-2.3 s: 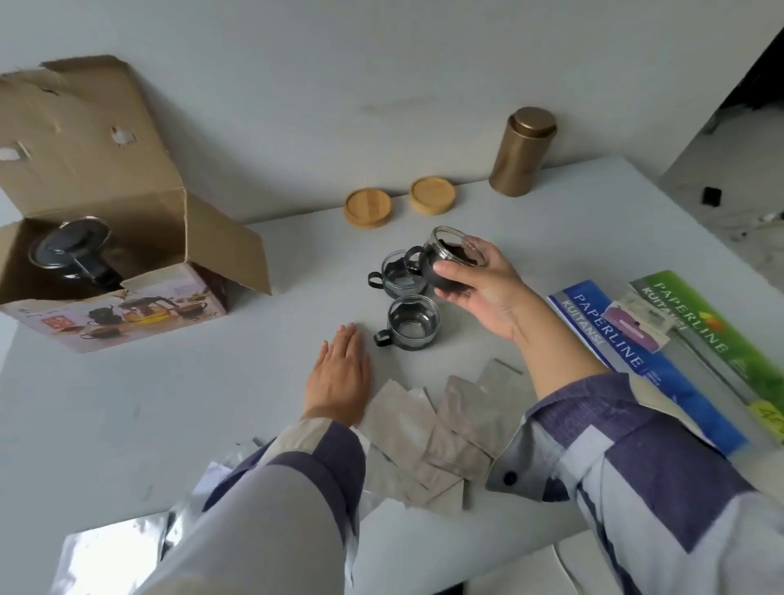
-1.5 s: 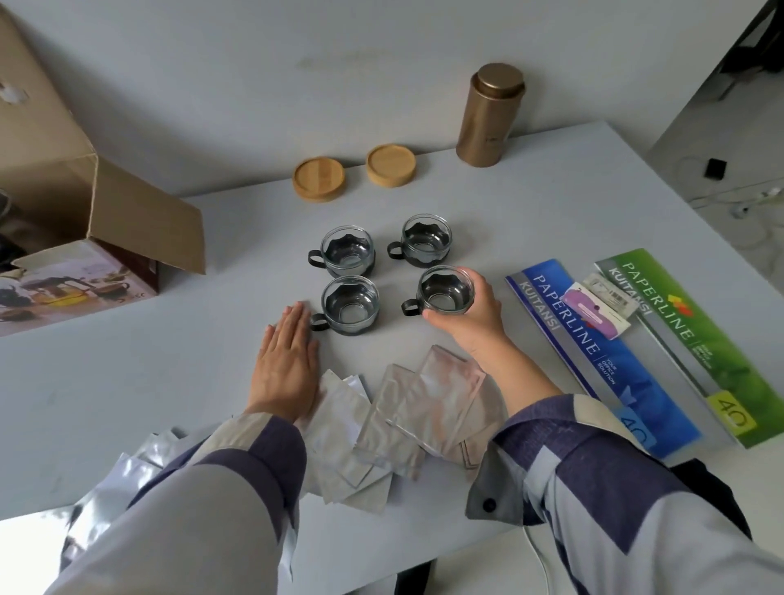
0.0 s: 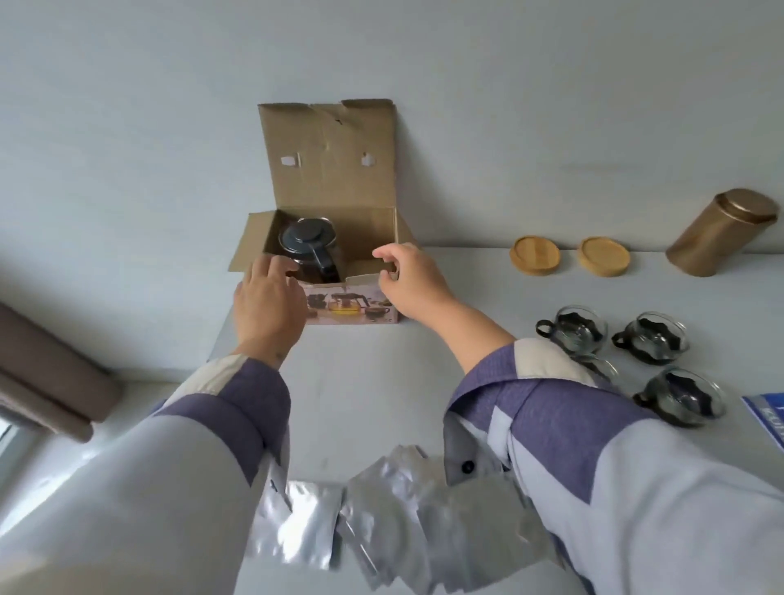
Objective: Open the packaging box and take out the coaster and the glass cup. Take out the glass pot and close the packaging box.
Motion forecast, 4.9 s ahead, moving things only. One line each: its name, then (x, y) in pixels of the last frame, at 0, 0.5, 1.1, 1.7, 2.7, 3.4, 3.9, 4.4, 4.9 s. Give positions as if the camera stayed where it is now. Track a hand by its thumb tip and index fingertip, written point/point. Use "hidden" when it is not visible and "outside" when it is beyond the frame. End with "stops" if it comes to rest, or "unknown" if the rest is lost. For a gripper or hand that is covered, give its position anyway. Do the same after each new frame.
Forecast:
red cardboard packaging box: (333, 260) (359, 263) (352, 268) (345, 266) (305, 272) (324, 276) (333, 279) (334, 282) (327, 274)
glass teapot with black lid and handle: (310, 249) (311, 245) (379, 189) (463, 265) (436, 260) stops
left hand: (289, 278)/(290, 265) (286, 268)/(282, 266) (288, 267)/(276, 264) (286, 268)/(275, 261) (220, 283)/(214, 274) (194, 254)/(179, 255) (246, 267)/(233, 237) (248, 275)/(232, 236) (245, 271)/(196, 224)
right hand: (384, 273)/(374, 255) (314, 261)/(330, 267) (404, 185)/(404, 201) (473, 275)/(489, 279) (383, 292)/(381, 287) (351, 268)/(351, 255) (352, 232)/(361, 218) (361, 172)/(372, 152) (369, 261)/(345, 226)

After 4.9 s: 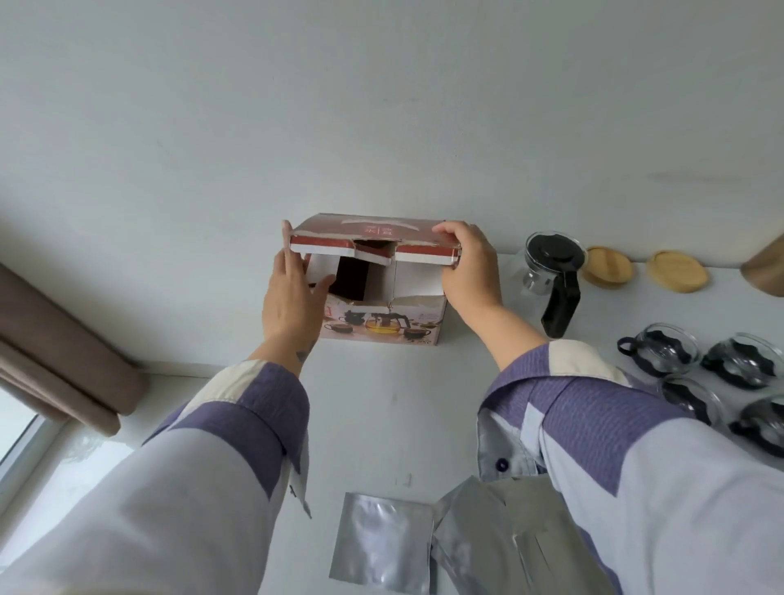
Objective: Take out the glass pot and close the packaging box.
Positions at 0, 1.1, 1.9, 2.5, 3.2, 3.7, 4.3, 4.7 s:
left hand: (327, 274)/(282, 222) (317, 270)/(320, 259) (318, 270)/(319, 263) (349, 293)/(339, 254) (366, 287)/(341, 253) (370, 294)/(349, 255) (368, 283)/(349, 257) (365, 301)/(298, 260)
right hand: (459, 268)/(436, 231) (448, 275)/(435, 263) (447, 281)/(435, 269) (401, 324)/(403, 304) (401, 298)/(395, 297) (398, 293)/(392, 288) (403, 286)/(408, 284) (403, 290)/(459, 257)

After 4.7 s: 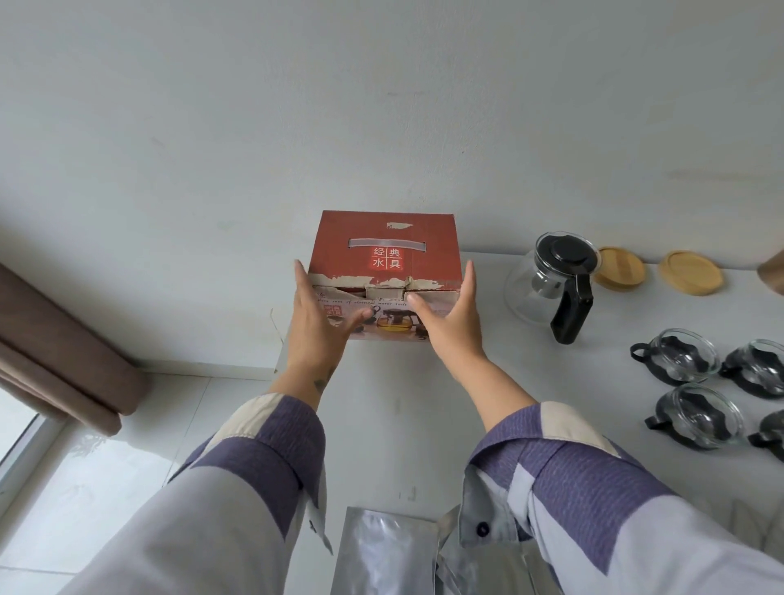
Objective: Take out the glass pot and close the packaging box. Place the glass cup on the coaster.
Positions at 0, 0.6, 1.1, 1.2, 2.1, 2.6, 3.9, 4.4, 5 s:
red cardboard packaging box: (386, 272) (389, 243) stops
round bamboo coaster: (620, 266) (620, 266) (620, 266) (620, 266) (620, 266) (619, 263) (640, 311) (657, 312) (657, 312)
left hand: (368, 306)/(299, 263) (341, 257)/(321, 230) (363, 259)/(344, 203) (401, 268)/(395, 213) (600, 367)/(598, 340) stops
right hand: (408, 296)/(466, 260) (428, 259)/(460, 231) (470, 286)/(476, 257) (505, 302)/(488, 274) (644, 293)/(645, 281) (602, 278)/(619, 267) (641, 324)/(642, 299) (735, 374)/(722, 332) (676, 429)/(716, 401)

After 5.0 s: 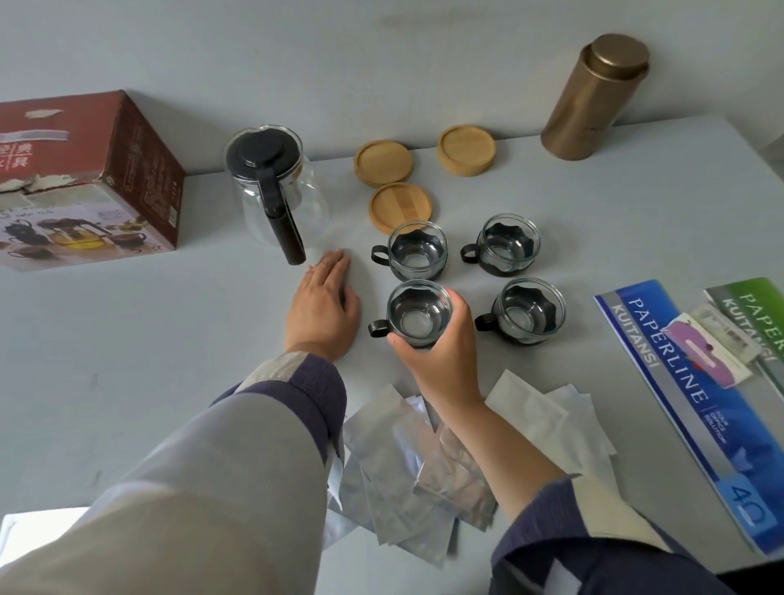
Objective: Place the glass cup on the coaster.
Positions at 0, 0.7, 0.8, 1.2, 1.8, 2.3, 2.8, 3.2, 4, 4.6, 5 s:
glass cup with black handle: (419, 314) (404, 157) (395, 141) (382, 144) stops
glass cup with black handle: (416, 252) (416, 252) (416, 252) (416, 252) (416, 252) (416, 253) (409, 206) (398, 191) (392, 205) stops
left hand: (344, 286)/(343, 256) (350, 288)/(344, 254) (351, 288)/(345, 253) (352, 288)/(344, 251) (352, 288)/(343, 254) (352, 288)/(343, 254) (353, 286)/(343, 251) (352, 288)/(343, 252) (353, 287)/(345, 252) (433, 287)/(426, 249) (434, 293)/(424, 253)
right hand: (391, 335)/(439, 294) (376, 179)/(415, 140) (369, 162)/(409, 125) (357, 160)/(395, 127) (395, 164)/(428, 130) (386, 268)/(451, 227) (382, 221)/(431, 187) (376, 206)/(420, 175) (394, 242)/(442, 181) (479, 183)/(493, 156) (438, 166)/(476, 134)

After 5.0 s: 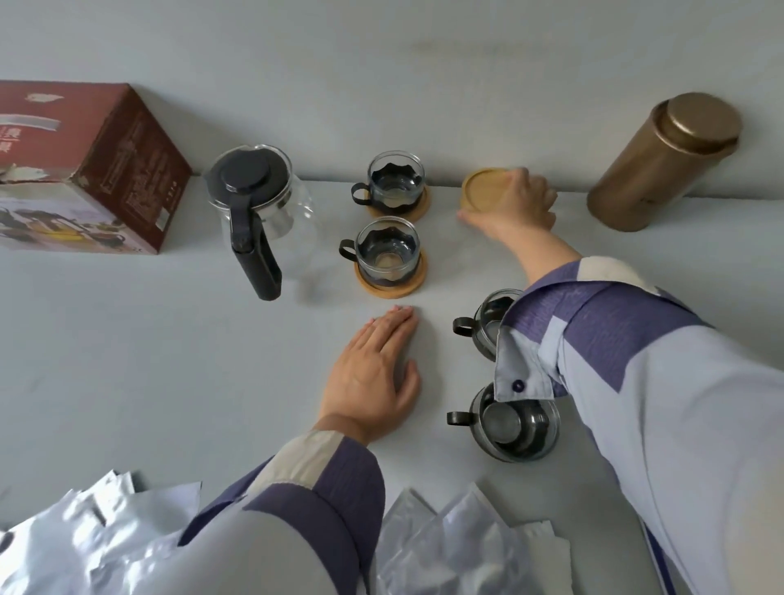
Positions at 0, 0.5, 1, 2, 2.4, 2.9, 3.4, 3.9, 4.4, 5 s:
glass cup with black handle: (514, 421) (514, 421) (514, 421) (514, 421) (519, 430) (543, 426) (545, 194) (520, 186) stops
round bamboo coaster: (490, 191) (519, 185) (531, 265) (517, 270) stops
left hand: (413, 363)/(413, 312) (413, 360)/(414, 310) (413, 362)/(413, 313) (417, 364)/(414, 314) (419, 366)/(415, 314) (436, 365)/(416, 311) (437, 366)/(416, 310) (437, 364)/(417, 308) stops
right hand: (457, 211)/(510, 181) (485, 205)/(530, 180) (517, 288)/(533, 258) (584, 318)/(561, 275) (480, 465)/(543, 391) (499, 454)/(549, 392) (510, 220)/(560, 180) (489, 204)/(537, 174) (513, 274)/(563, 239) (473, 348)/(539, 316)

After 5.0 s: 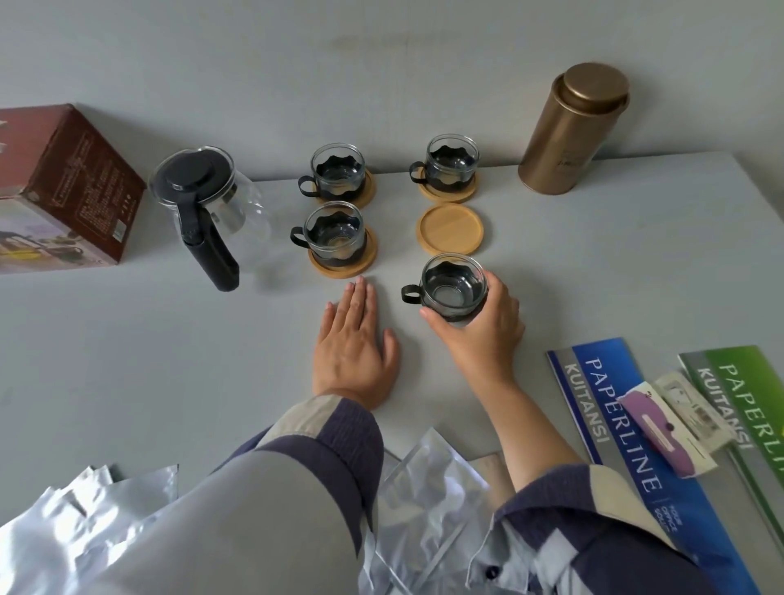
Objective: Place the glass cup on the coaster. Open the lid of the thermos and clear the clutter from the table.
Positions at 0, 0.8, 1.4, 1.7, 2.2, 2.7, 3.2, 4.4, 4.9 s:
glass cup with black handle: (453, 288) (458, 213) (461, 226) (464, 230) (458, 221) stops
round bronze canister lid: (593, 87) (593, 87) (593, 87) (593, 87) (593, 87) (585, 88) (576, 91) (590, 229) (603, 231)
left hand: (389, 325)/(366, 277) (392, 324)/(367, 276) (391, 325)/(367, 277) (392, 325)/(367, 277) (394, 306)/(393, 284) (597, 147)/(528, 103) (600, 138)/(547, 106) (599, 148)/(543, 103) (571, 150)/(531, 99)
right hand: (422, 311)/(479, 275) (431, 230)/(473, 200) (430, 255)/(495, 210) (436, 274)/(508, 213) (581, 229)/(570, 207) (581, 80)/(559, 61) (561, 88)/(551, 78) (557, 249)/(576, 229) (563, 262)/(580, 212)

